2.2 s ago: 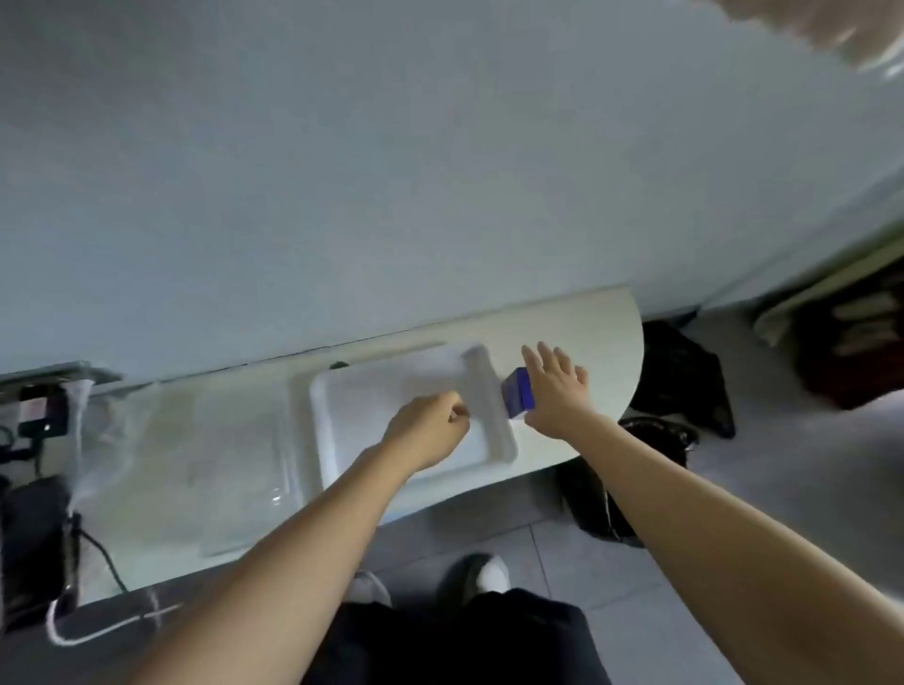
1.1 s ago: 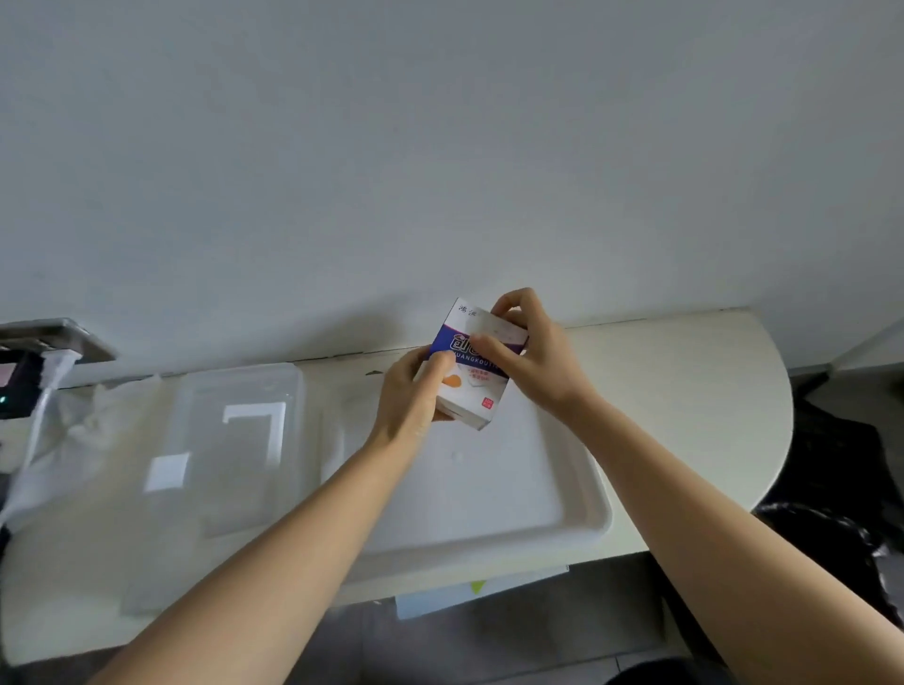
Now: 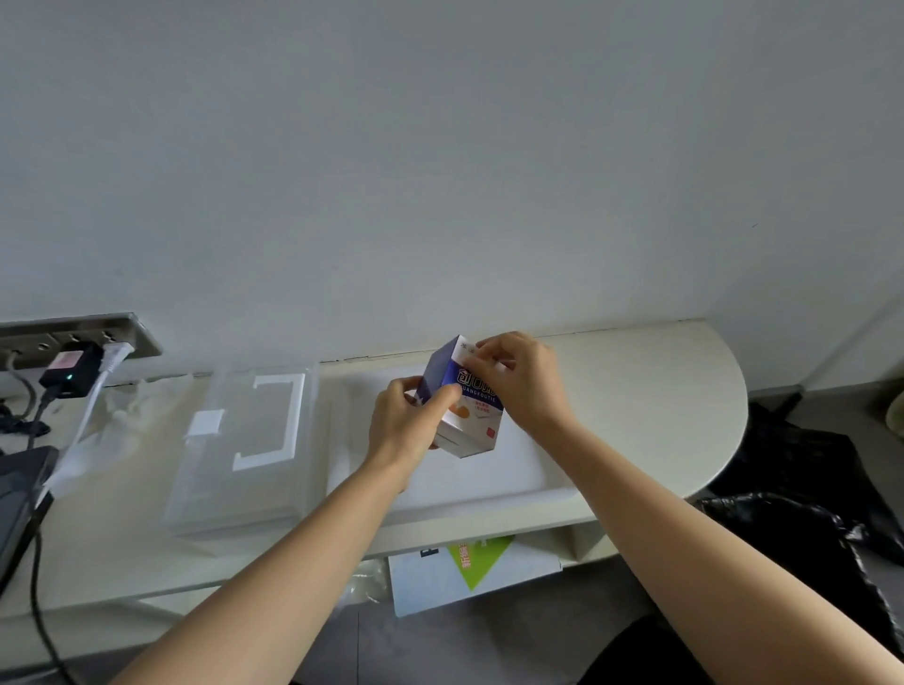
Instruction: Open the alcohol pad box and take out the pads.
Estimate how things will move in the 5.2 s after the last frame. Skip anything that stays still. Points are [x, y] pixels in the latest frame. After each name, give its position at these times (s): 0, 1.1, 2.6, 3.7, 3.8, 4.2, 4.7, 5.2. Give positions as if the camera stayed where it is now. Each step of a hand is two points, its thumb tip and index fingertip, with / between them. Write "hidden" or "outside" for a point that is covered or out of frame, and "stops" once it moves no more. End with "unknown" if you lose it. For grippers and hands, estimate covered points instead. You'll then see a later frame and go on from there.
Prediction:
blue and white alcohol pad box: [462, 398] [477, 405] [557, 365] [636, 396] stops
clear plastic storage box: [247, 455] [247, 455] [247, 455] [247, 455] [247, 455] [253, 465] [207, 468] [217, 472]
left hand: [460, 388]/[437, 383] [491, 405]/[454, 376] [588, 408]/[524, 317] [295, 388]/[315, 377] [192, 408]/[203, 389] [187, 435]/[193, 460] [139, 437]/[160, 503] [177, 488]/[149, 470]
right hand: [466, 355]/[475, 361] [509, 347]/[509, 362] [597, 367]/[591, 336] [374, 421]/[373, 405] [319, 442]/[342, 413] [275, 473]/[287, 422] [238, 529]/[231, 409] [261, 489]/[263, 413]

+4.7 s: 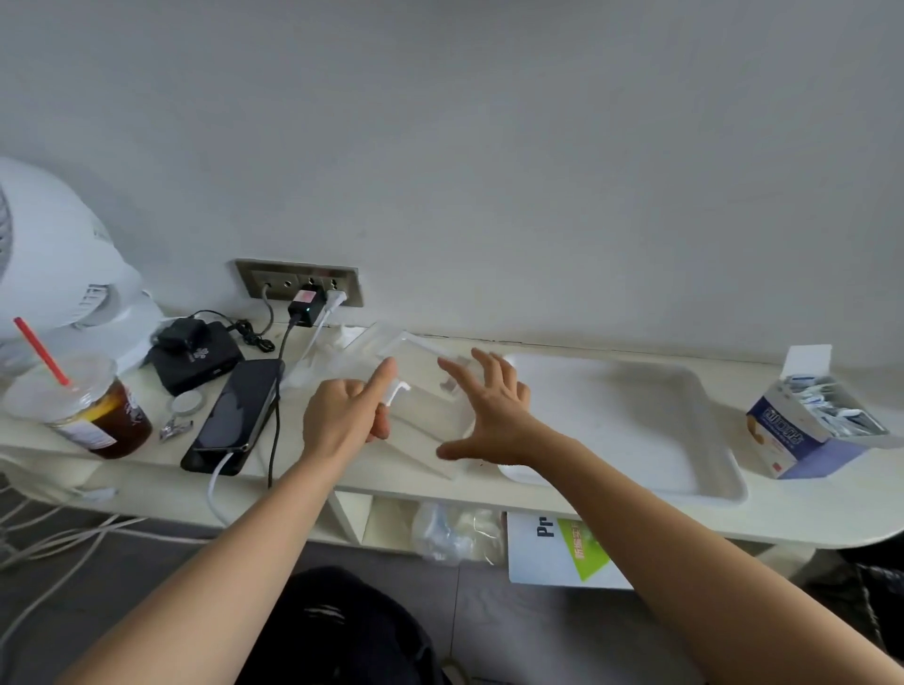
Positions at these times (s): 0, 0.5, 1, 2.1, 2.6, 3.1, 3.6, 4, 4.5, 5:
blue and white alcohol pad box: [807, 431] [807, 431] [807, 431] [807, 431] [787, 421] [660, 354] [596, 375] [595, 382] [571, 368] [575, 358]
stack of alcohol pad packets: hidden hidden hidden hidden hidden hidden hidden hidden [660, 351] [633, 426]
left hand: [388, 358]/[385, 414] [398, 406]/[381, 387] [407, 436]/[388, 403] [569, 404]/[558, 387] [663, 444]/[661, 436] [649, 411]/[615, 325] [604, 408]/[590, 358] [598, 411]/[586, 363] [575, 407]/[551, 362] [582, 393]/[552, 350]
right hand: [435, 451]/[440, 355] [461, 422]/[465, 363] [495, 314]/[495, 337] [689, 390]/[674, 384] [812, 436]/[811, 419] [698, 371]/[703, 370] [630, 376]/[636, 369] [627, 374]/[633, 384] [693, 349]/[695, 356] [662, 414]/[660, 422]

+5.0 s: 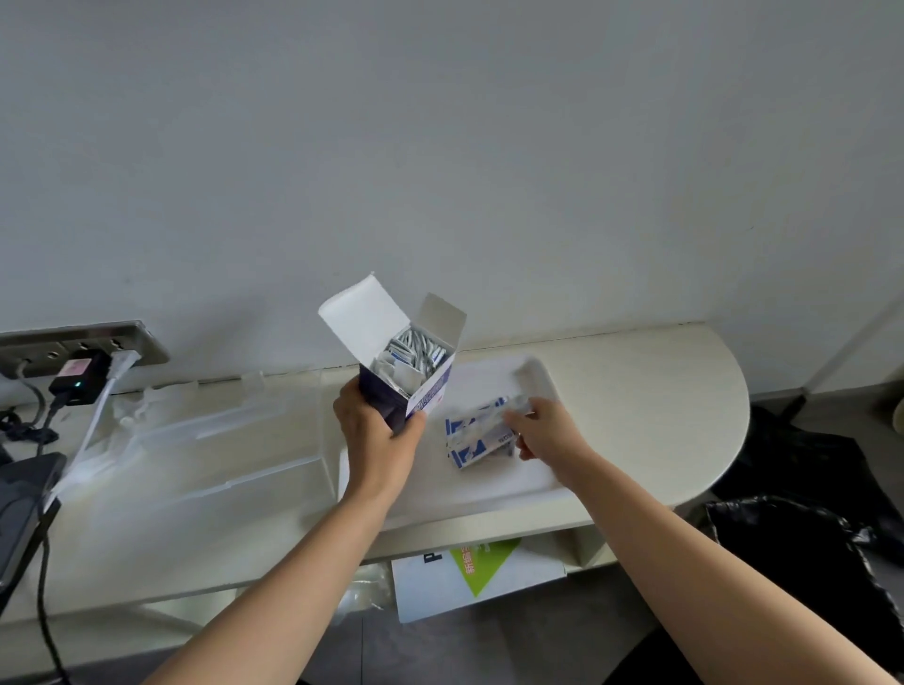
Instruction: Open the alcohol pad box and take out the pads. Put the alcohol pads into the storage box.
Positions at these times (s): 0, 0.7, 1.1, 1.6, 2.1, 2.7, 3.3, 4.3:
blue and white alcohol pad box: [405, 377] [580, 357] [630, 377] stops
stack of alcohol pad packets: [483, 432] [487, 429] [489, 435] [475, 434] [423, 420] [420, 421] [423, 429] [448, 416]
loose pale alcohol pad packets: hidden hidden hidden hidden hidden [502, 426] [475, 425] [493, 430]
left hand: [417, 414]/[378, 374] [483, 434]/[472, 396] [483, 451]/[471, 410] [455, 458]/[456, 441] [415, 438]/[426, 436] [410, 433]/[435, 433] [424, 439]/[436, 429] [467, 438]/[446, 443]
right hand: [507, 414]/[508, 421] [565, 374]/[589, 349] [609, 408]/[655, 403] [485, 456]/[483, 435] [479, 449]/[474, 420] [490, 413]/[496, 414] [490, 421]/[494, 421] [495, 431]/[498, 428]

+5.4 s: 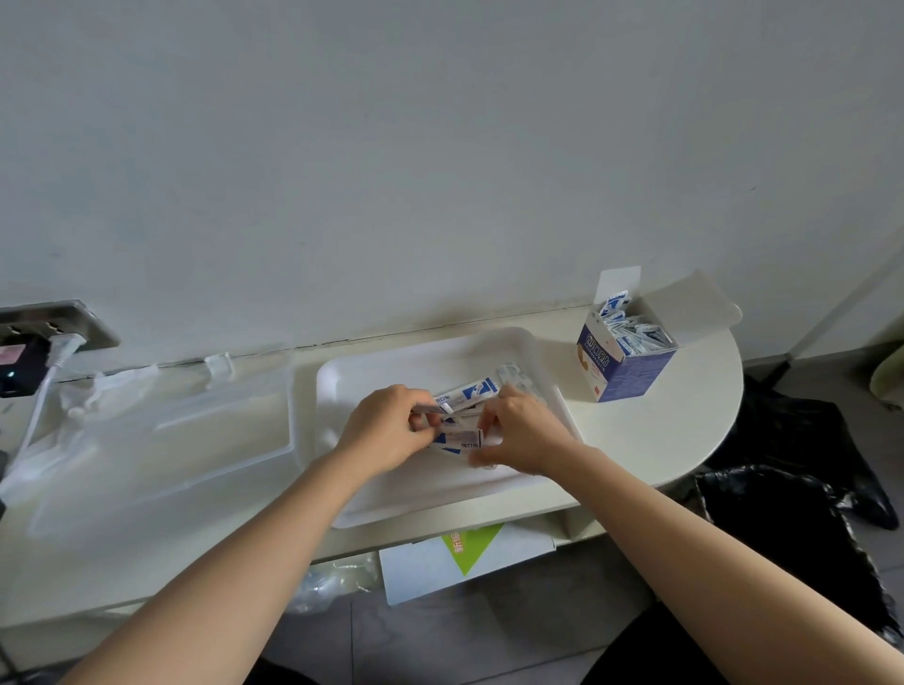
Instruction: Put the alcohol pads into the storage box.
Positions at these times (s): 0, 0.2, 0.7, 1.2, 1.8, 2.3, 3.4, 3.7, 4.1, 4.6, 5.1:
stack of alcohol pad packets: [431, 415] [445, 435] [441, 427] [456, 432] [443, 435] [440, 440] [288, 410] [229, 440] [188, 476] [132, 512] [167, 542]
left hand: [431, 426]/[435, 426] [437, 438]/[436, 431] [435, 439]/[434, 409] [443, 444]/[440, 426] [413, 448]/[413, 421] [418, 444]/[422, 437] [293, 415]/[301, 443] [205, 435]/[235, 457] [83, 448]/[117, 450] [66, 504]/[56, 461] [59, 507]/[63, 462]
right hand: [467, 457]/[480, 427] [471, 458]/[474, 431] [466, 434]/[457, 428] [468, 439]/[469, 405] [471, 443]/[466, 431] [465, 441]/[462, 437] [311, 379]/[303, 379] [258, 412]/[258, 410] [225, 447]/[218, 446] [157, 486]/[166, 481] [191, 519]/[213, 501]

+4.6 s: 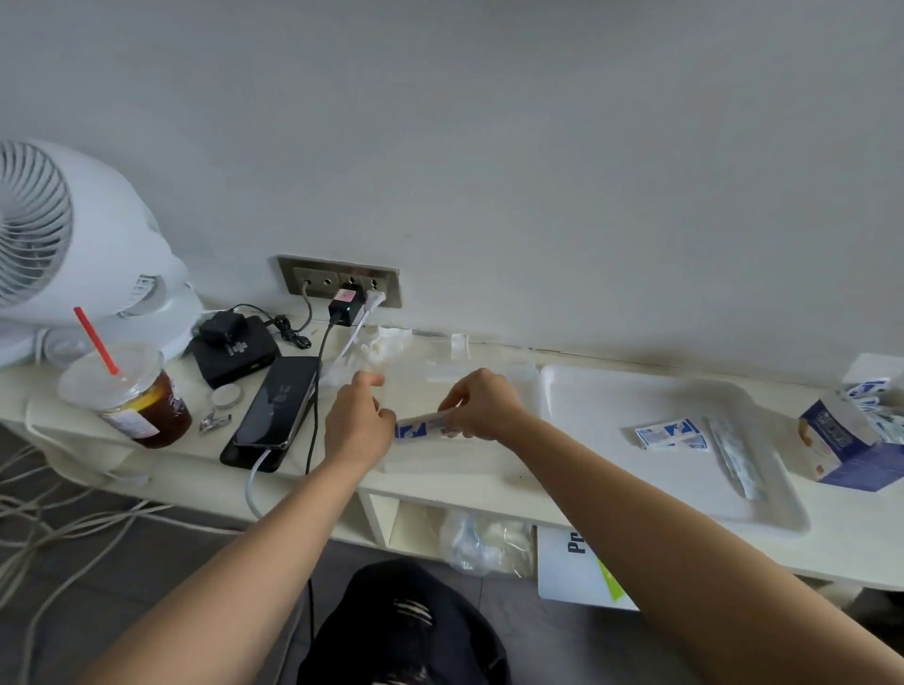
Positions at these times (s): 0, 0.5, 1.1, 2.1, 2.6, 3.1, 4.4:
stack of alcohol pad packets: [422, 427] [417, 461] stops
stack of alcohol pad packets: [671, 435] [671, 435] [671, 435] [681, 430] [685, 437] [682, 422] [733, 426]
left hand: [380, 406]/[377, 375] [375, 407]/[380, 377] [376, 408]/[368, 377] [664, 427]/[665, 412] [669, 445]/[662, 422] [683, 435]/[690, 423] [731, 437]/[714, 436]
right hand: [440, 414]/[441, 414] [438, 450]/[446, 444] [441, 429]/[455, 441] [713, 460]/[693, 447] [691, 440]/[697, 411] [689, 431]/[691, 427] [774, 431]/[778, 447]

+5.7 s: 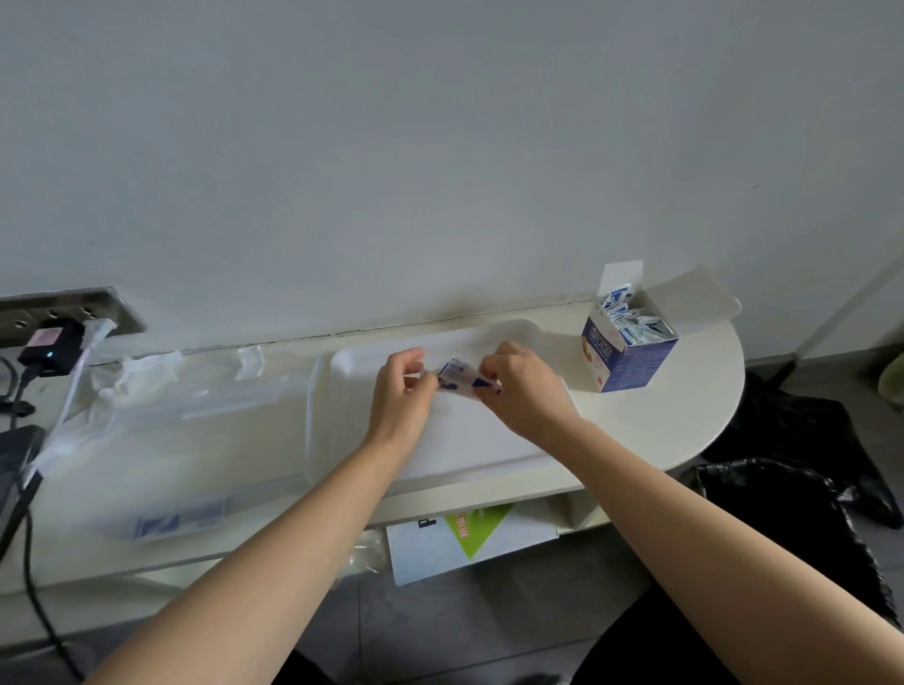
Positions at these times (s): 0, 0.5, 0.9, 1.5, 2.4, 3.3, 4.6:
stack of alcohol pad packets: [465, 379] [457, 412] [457, 408] [421, 377] [182, 428] [190, 508] hidden
left hand: [434, 369]/[428, 350] [434, 420]/[438, 394] [428, 409]/[438, 402] [376, 363]/[394, 368] [140, 407]/[166, 409] [101, 471]/[91, 454] [278, 423]/[283, 435]
right hand: [483, 377]/[489, 378] [478, 413]/[475, 410] [481, 409]/[476, 407] [445, 376]/[439, 377] [207, 412]/[194, 435] [187, 493]/[210, 493] [345, 415]/[325, 420]

